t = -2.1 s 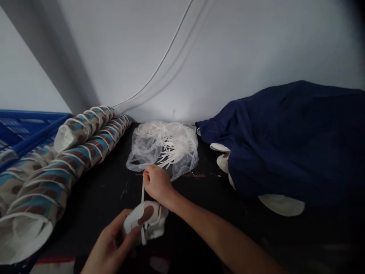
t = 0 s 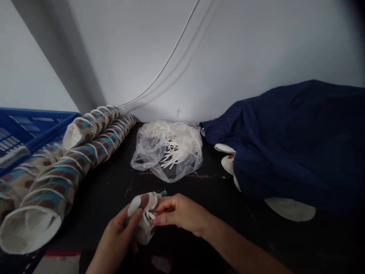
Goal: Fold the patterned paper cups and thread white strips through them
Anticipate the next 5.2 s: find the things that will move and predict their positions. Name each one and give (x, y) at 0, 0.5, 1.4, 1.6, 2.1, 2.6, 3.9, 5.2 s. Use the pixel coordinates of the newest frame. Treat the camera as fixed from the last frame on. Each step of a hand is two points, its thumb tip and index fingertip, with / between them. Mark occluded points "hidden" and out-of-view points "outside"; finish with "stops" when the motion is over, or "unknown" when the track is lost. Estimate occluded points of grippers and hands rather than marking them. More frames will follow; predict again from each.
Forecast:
patterned fabric shoe upper (cup-shaped): (145, 215) (145, 208) (146, 208) (144, 207) (141, 206) (138, 208) stops
orange-handled lacing hook: (162, 211) (167, 202) (164, 205) (164, 211) (159, 223) (156, 228) hidden (154, 207)
white lace strip: (148, 218) (158, 202) (154, 206) (153, 207) (148, 208) (145, 209) hidden (145, 207)
left hand: (148, 209)/(146, 202) (143, 221)/(145, 216) (154, 220)/(150, 232) (153, 221)/(146, 232) (147, 219)/(142, 229) (145, 220)/(139, 233) (139, 226)/(145, 220) (145, 218)/(141, 237)
right hand: (151, 224)/(150, 220) (158, 206)/(161, 208) (157, 206)/(157, 213) (153, 211)/(154, 215) (161, 224)/(153, 227) (159, 229)/(152, 237) (148, 219)/(142, 227) (158, 212)/(152, 214)

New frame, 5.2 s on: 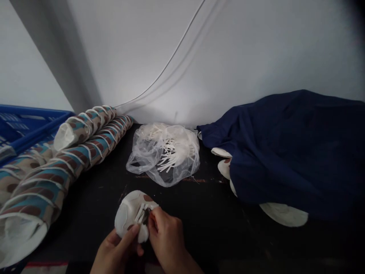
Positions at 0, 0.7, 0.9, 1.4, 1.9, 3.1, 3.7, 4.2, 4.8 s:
patterned fabric shoe upper (cup-shaped): (135, 215) (142, 223) (139, 219) (137, 213) (137, 213) (137, 214) (139, 206) (139, 207) (137, 208)
orange-handled lacing hook: (149, 213) (155, 195) (160, 195) (154, 218) (154, 213) (157, 214) (151, 214) hidden hidden
white lace strip: (140, 214) (145, 222) (144, 221) (142, 215) (142, 211) (140, 215) stops
left hand: (139, 225)/(135, 246) (146, 230)/(135, 261) (143, 228)/(134, 255) (140, 224)/(137, 246) (146, 221)/(144, 227) (133, 217)/(131, 207) (138, 217)/(135, 201) (139, 216)/(136, 202) (136, 210)/(124, 194)
right hand: (153, 219)/(147, 220) (142, 203)/(147, 203) (151, 200)/(150, 196) (147, 221)/(146, 229) (153, 212)/(149, 219) (149, 219)/(143, 212) (142, 215)/(139, 211) (147, 216)/(137, 203) (144, 216)/(133, 205)

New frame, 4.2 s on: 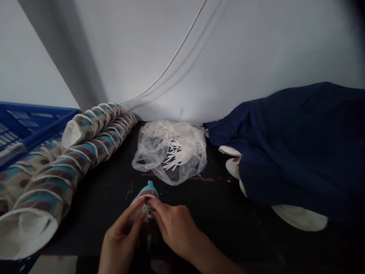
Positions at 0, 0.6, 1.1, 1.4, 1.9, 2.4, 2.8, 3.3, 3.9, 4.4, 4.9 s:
patterned fabric shoe upper (cup-shaped): (146, 205) (144, 207) (142, 211) (143, 211) (146, 215) (147, 215) (149, 210) (147, 207) (149, 207) (150, 202) (149, 203)
left hand: (146, 215)/(143, 200) (143, 209)/(131, 192) (145, 205)/(140, 198) (145, 205)/(141, 197) (145, 209)/(142, 205) (144, 207)/(145, 205) (156, 215)/(155, 210) (155, 221)/(156, 198) (155, 208)/(154, 219) (157, 208)/(155, 207) (155, 208)/(153, 203)
right hand: (154, 215)/(144, 202) (152, 215)/(140, 203) (151, 207)/(142, 200) (150, 210)/(139, 200) (152, 225)/(141, 210) (164, 220)/(152, 208) (167, 212)/(155, 205) (162, 213)/(151, 206) (163, 209)/(153, 200) (156, 212)/(153, 210) (154, 210)/(151, 212)

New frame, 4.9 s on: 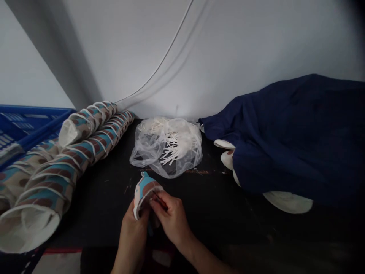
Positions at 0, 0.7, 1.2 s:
right hand: (152, 202)/(148, 203) (158, 203)/(152, 198) (156, 196)/(147, 190)

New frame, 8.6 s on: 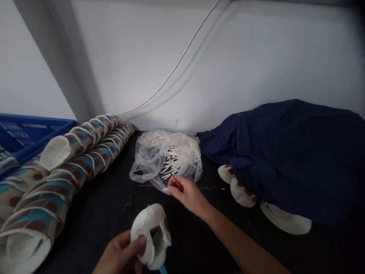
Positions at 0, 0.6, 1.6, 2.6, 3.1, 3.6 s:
patterned fabric shoe upper (cup-shaped): (151, 234) (150, 232) (148, 230) (145, 212) (137, 218) (138, 224)
orange-handled lacing hook: (177, 183) (167, 228) (161, 234) (157, 225) (156, 221) hidden
white lace strip: (169, 186) (170, 203) (171, 213) (170, 197) (159, 209) (163, 209)
left hand: (149, 233)/(147, 250) (156, 238)/(153, 241) (151, 233)/(148, 237) (141, 224)/(144, 215) (138, 217)/(136, 221) (141, 226)/(138, 225)
right hand: (168, 187)/(167, 191) (161, 232)/(160, 236) (163, 236)/(155, 237) (150, 225)/(144, 217) (159, 224)/(156, 230) (152, 230)/(149, 236)

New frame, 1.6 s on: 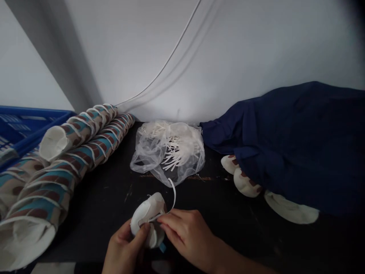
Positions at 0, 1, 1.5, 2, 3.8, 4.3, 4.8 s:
patterned fabric shoe upper (cup-shaped): (148, 218) (146, 201) (137, 207) (138, 213) (148, 233) (148, 237) (147, 219)
orange-handled lacing hook: (161, 222) (158, 214) (156, 210) hidden (168, 219) (158, 227) (163, 186)
white lace strip: (172, 202) (171, 187) (160, 199) (164, 199) hidden hidden (164, 237)
left hand: (151, 221)/(149, 225) (142, 213)/(145, 204) (138, 206)/(137, 210) (141, 215)/(139, 213) unknown
right hand: (163, 225)/(156, 225) (151, 214)/(145, 207) (159, 213)/(156, 219) (153, 219)/(150, 224) (163, 225)/(152, 223) (157, 233)/(150, 239) (156, 184)/(157, 188)

